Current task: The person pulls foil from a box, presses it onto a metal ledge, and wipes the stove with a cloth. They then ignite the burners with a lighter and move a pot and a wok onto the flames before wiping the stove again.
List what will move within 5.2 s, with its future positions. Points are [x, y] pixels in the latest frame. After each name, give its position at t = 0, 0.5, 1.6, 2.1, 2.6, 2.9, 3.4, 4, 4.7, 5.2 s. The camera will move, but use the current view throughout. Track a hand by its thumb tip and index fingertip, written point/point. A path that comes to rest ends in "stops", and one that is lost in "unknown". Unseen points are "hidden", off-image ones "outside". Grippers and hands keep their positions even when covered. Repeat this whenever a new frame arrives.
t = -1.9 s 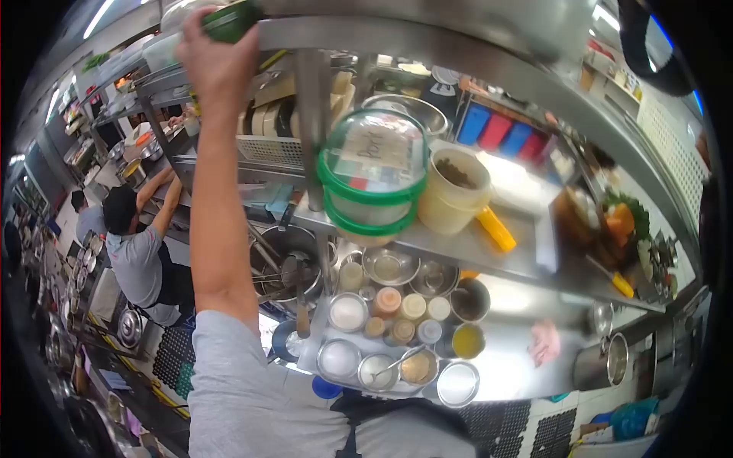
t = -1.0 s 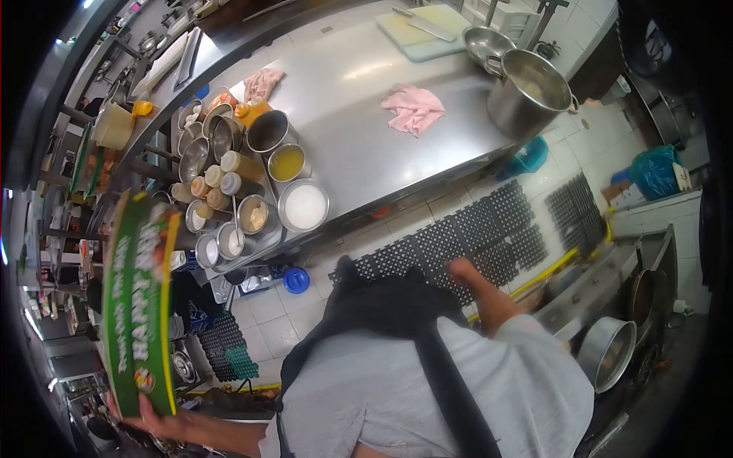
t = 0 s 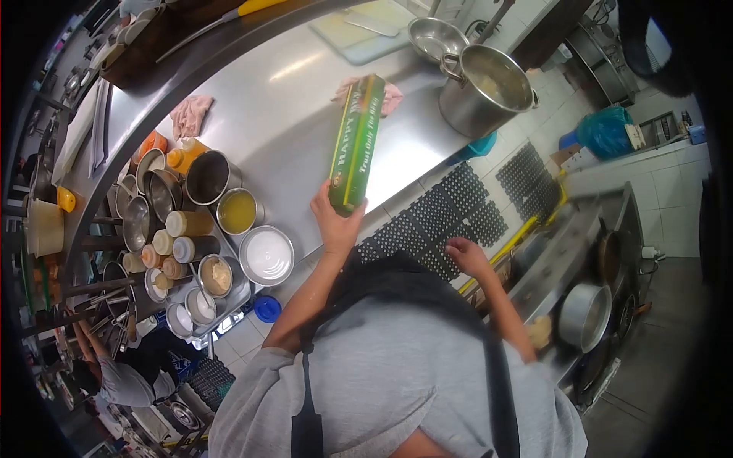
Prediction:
green foil box: [356, 142] [368, 149] [364, 148] [362, 145] [348, 148] [345, 147] [334, 146] [339, 143] [374, 139] [354, 141]
sheet of aluminium foil: hidden hidden [386, 133] [370, 135] [383, 126] [422, 120] [450, 150] [416, 169] [452, 178] [473, 256]
left hand: [364, 203]/[331, 183] [367, 205]/[362, 201] [365, 212]/[364, 204] [362, 210]/[364, 200] [337, 207]/[339, 194] [335, 202]/[338, 194] [305, 181]/[312, 179] [306, 181]/[304, 180] [353, 194]/[321, 168] [352, 193]/[325, 165]
right hand: [448, 249]/[450, 246] [398, 166]/[402, 152] [378, 147]/[393, 144] [365, 137]/[373, 138] [411, 63]/[423, 67] [493, 40]/[502, 52] [530, 150]/[532, 160] [482, 190]/[482, 198] [502, 200]/[504, 205] [511, 264]/[513, 270]

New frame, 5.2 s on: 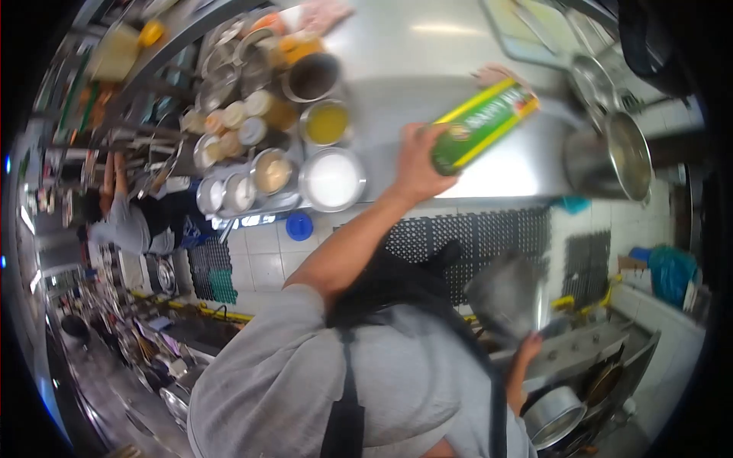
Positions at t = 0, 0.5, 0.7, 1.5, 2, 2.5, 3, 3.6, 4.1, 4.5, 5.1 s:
green foil box: [483, 124] [233, 213] [118, 297] hidden hidden hidden hidden hidden hidden hidden hidden
sheet of aluminium foil: [510, 298] hidden hidden hidden hidden [433, 337] [470, 372] outside outside outside outside
left hand: [454, 171]/[447, 128] [185, 250]/[163, 200] [112, 341]/[97, 305] [36, 304]/[38, 315] unknown
right hand: [534, 328]/[532, 334] [512, 309]/[515, 316] [512, 299]/[515, 303] [479, 280]/[488, 279] [484, 313]/[492, 314] [477, 351]/[487, 352] [502, 386]/[507, 389] outside outside outside outside

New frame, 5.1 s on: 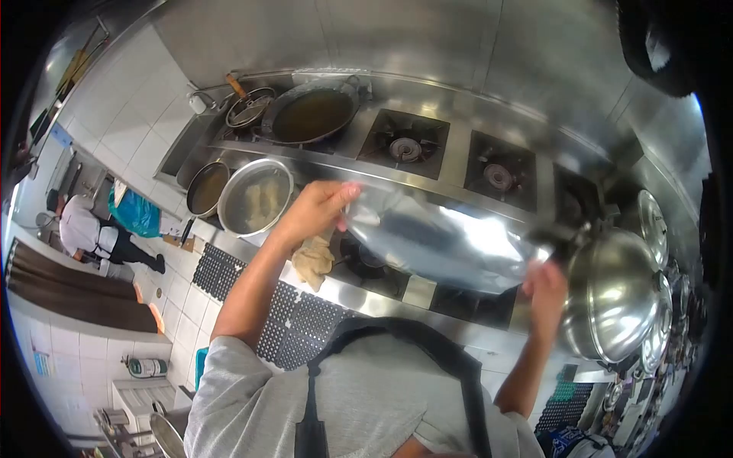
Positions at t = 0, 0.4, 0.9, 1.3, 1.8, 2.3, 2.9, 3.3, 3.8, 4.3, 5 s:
sheet of aluminium foil: [435, 238] [416, 136] [408, 77] [407, 75] [409, 74] [419, 76] [414, 73] [418, 77] [416, 78] [417, 75] [416, 71]
left hand: [358, 189]/[361, 195] [347, 102]/[354, 97] [356, 67]/[358, 66] [362, 64]/[364, 64] [369, 60]/[366, 56] [383, 84]/[388, 96] [389, 80]/[396, 85] [390, 80]/[398, 85] [390, 82]/[395, 87] [381, 78]/[386, 81] [381, 72]/[390, 79]
right hand: [532, 265]/[527, 266] [511, 137]/[507, 138] [481, 85]/[478, 86] [467, 80]/[466, 82] [461, 75]/[460, 78] [461, 70]/[460, 72] [444, 87]/[457, 80] [448, 100]/[448, 102] [449, 97]/[445, 98] [454, 93]/[449, 101] [455, 83]/[444, 91]

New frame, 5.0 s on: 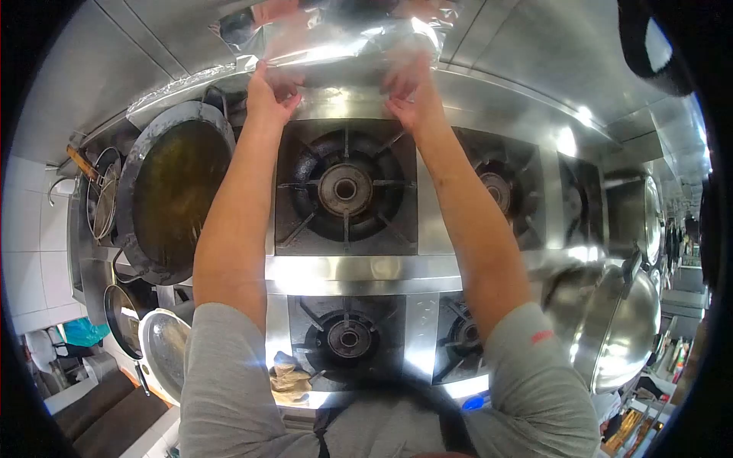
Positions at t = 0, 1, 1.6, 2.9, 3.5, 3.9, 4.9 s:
sheet of aluminium foil: [338, 40] [336, 40] [324, 38] [329, 37] [322, 42] [326, 39] [327, 70]
left hand: [261, 63]/[285, 70] [252, 53]/[270, 66] [268, 76]/[269, 82] [345, 75]/[352, 52] [292, 74]/[269, 58] [288, 77]/[269, 58] [285, 91]/[283, 83]
right hand: [428, 56]/[403, 72] [422, 53]/[403, 72] [420, 56]/[405, 76] [389, 73]/[375, 48] [384, 77]/[371, 52] [378, 90]/[379, 53] [383, 91]/[375, 53]

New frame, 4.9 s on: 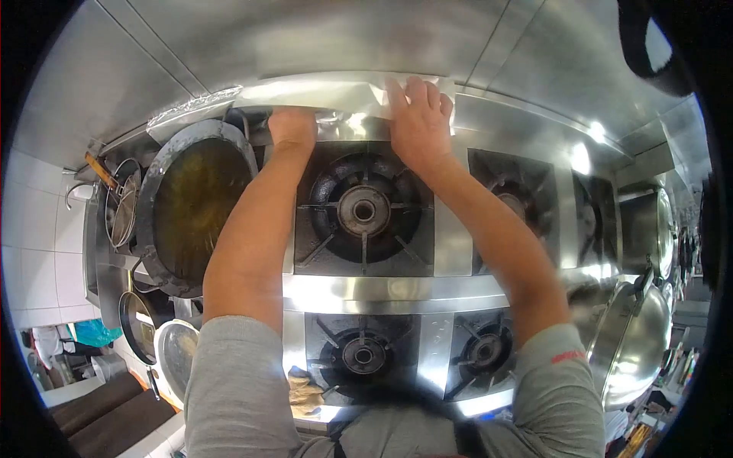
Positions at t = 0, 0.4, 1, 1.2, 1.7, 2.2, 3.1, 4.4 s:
left hand: [305, 113]/[303, 105] [306, 107]/[303, 99] [301, 108]/[298, 100] [301, 101]/[299, 91] [353, 120]/[334, 99] [327, 99]/[295, 79] [326, 128]/[297, 84] [279, 89]/[284, 85]
right hand: [401, 117]/[392, 79] [410, 114]/[405, 81] [410, 117]/[394, 76] [406, 125]/[391, 74] [407, 129]/[394, 77] [402, 130]/[391, 73] [404, 111]/[389, 74] [431, 90]/[430, 82]

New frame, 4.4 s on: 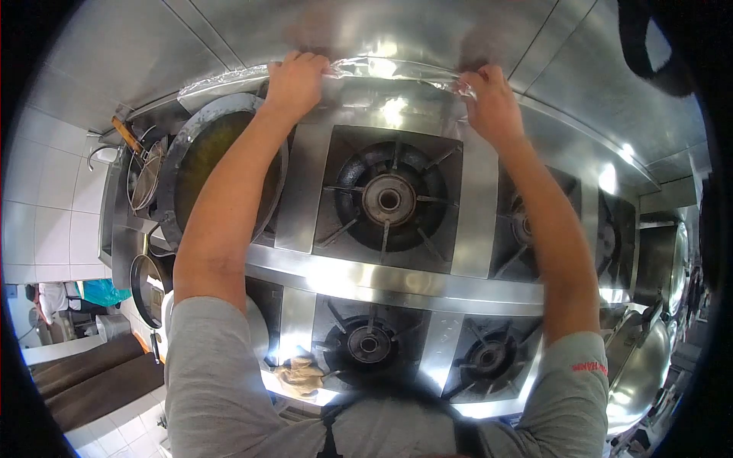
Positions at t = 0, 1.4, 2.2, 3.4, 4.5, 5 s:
left hand: [317, 69]/[322, 66] [356, 60]/[330, 67] [370, 69]/[362, 60] [367, 75]/[374, 63] [351, 117]/[357, 62] [333, 445]/[336, 435]
right hand: [470, 88]/[469, 80] [406, 102]/[409, 57] [410, 107]/[412, 73] [444, 110]/[448, 70] [443, 120]/[462, 70] [446, 422]/[436, 400]

